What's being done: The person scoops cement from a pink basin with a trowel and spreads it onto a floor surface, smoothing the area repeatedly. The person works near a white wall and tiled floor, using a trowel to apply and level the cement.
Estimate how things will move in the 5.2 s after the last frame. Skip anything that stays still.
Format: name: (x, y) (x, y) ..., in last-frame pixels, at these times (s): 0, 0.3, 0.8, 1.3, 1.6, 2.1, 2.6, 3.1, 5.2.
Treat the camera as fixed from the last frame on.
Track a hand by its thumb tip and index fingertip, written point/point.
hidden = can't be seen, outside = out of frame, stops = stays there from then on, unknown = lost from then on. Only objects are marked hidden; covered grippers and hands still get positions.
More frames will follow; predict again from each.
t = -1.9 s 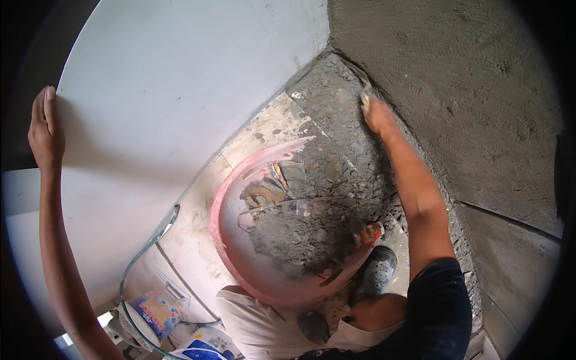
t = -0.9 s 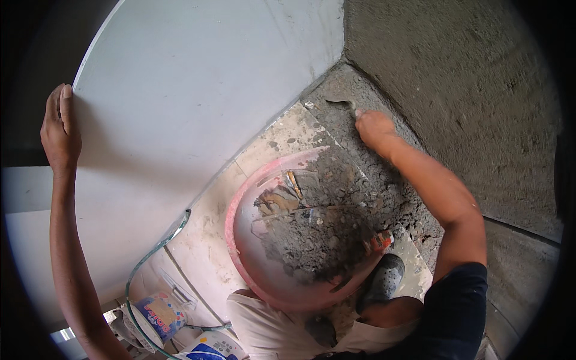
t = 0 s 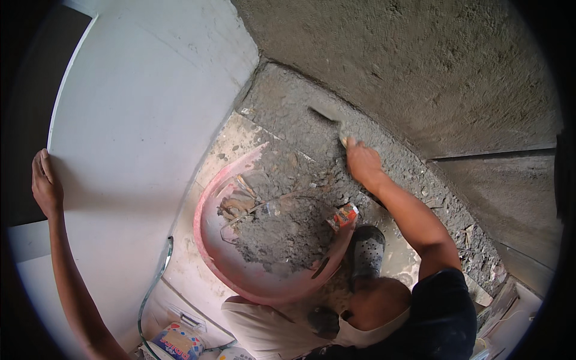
metal trowel with wooden handle: (337, 125) (317, 89) (423, 177) (410, 174) (415, 177) (407, 185) (374, 172) (373, 175) (334, 226)
right hand: (351, 151)/(350, 140) (319, 114)/(323, 108) (426, 207)/(427, 193) (408, 192)/(414, 189) (416, 197)/(424, 193) (411, 200)/(419, 201) (376, 179)/(391, 187) (381, 191)/(395, 187) (347, 244)/(361, 233)

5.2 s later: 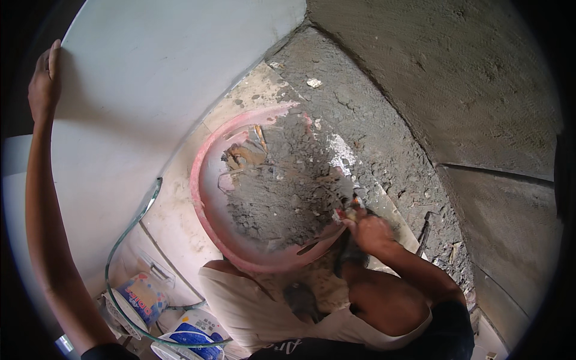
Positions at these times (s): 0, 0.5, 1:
metal trowel with wooden handle: (337, 202) (335, 202) (326, 182)
right hand: (347, 222)/(362, 216) (352, 235)/(363, 221) (334, 207)/(344, 197)

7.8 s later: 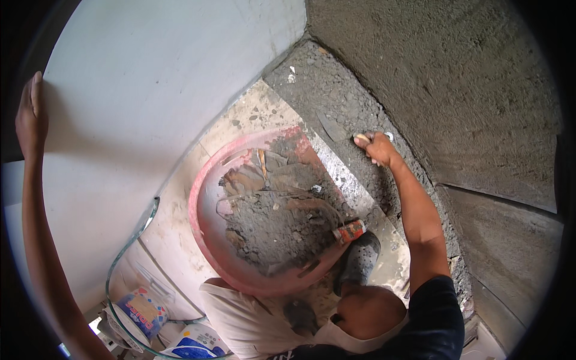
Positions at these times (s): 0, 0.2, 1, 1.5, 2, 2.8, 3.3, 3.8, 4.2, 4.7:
metal trowel with wooden handle: (347, 134) (340, 129) (348, 113) (304, 202) (305, 103) (321, 76) (332, 106) (310, 75) (360, 120) (356, 136)
right hand: (355, 141)/(362, 143) (349, 136)/(359, 137) (353, 127)/(363, 127) (330, 215)/(335, 198) (319, 103)/(325, 105) (324, 86)/(330, 95) (340, 120)/(350, 119) (315, 82)/(316, 94) (359, 131)/(360, 143) (367, 152)/(376, 148)

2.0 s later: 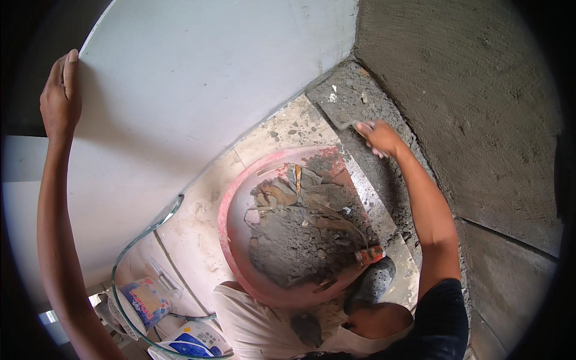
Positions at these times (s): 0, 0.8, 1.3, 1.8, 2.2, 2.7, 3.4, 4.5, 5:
metal trowel with wooden handle: (345, 123) (362, 98) (369, 129) (352, 95) (395, 147) (388, 162) (414, 164) (385, 150) (411, 202)
right hand: (359, 125)/(363, 127) (364, 108)/(368, 118) (376, 144)/(384, 144) (356, 103)/(355, 115) (393, 158)/(391, 169) (397, 179)/(406, 176) (418, 183)/(428, 179) (383, 156)/(387, 160) (415, 217)/(422, 211)

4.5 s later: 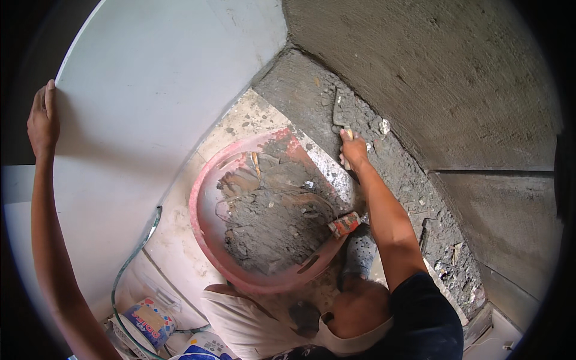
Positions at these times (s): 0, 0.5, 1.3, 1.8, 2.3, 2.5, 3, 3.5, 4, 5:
metal trowel with wooden handle: (343, 123) (380, 167) (375, 156) (346, 155) (362, 160) (362, 152) (347, 103) (314, 179) (323, 126) (368, 144)
right hand: (341, 129)/(348, 133) (388, 180)/(394, 173) (383, 176)/(390, 161) (352, 170)/(359, 159) (371, 172)/(379, 164) (375, 164)/(382, 156) (360, 115)/(364, 111) (343, 196)/(336, 176) (335, 127)/(346, 135) (373, 151)/(368, 163)

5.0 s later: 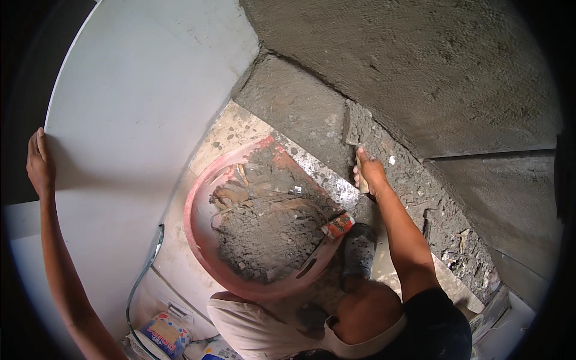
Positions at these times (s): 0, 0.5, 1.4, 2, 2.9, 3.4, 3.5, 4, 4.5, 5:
metal trowel with wooden handle: (354, 141) (369, 149) (351, 137) (308, 123) (284, 110) (286, 77) (286, 85) (296, 79) (325, 117) (315, 125)
right hand: (359, 147)/(357, 160) (374, 159)/(384, 155) (361, 154)/(372, 143) (314, 142)/(323, 132) (296, 123)/(304, 114) (293, 91)/(302, 93) (296, 93)/(305, 95) (306, 99)/(305, 92) (330, 121)/(334, 129) (332, 132)/(337, 133)

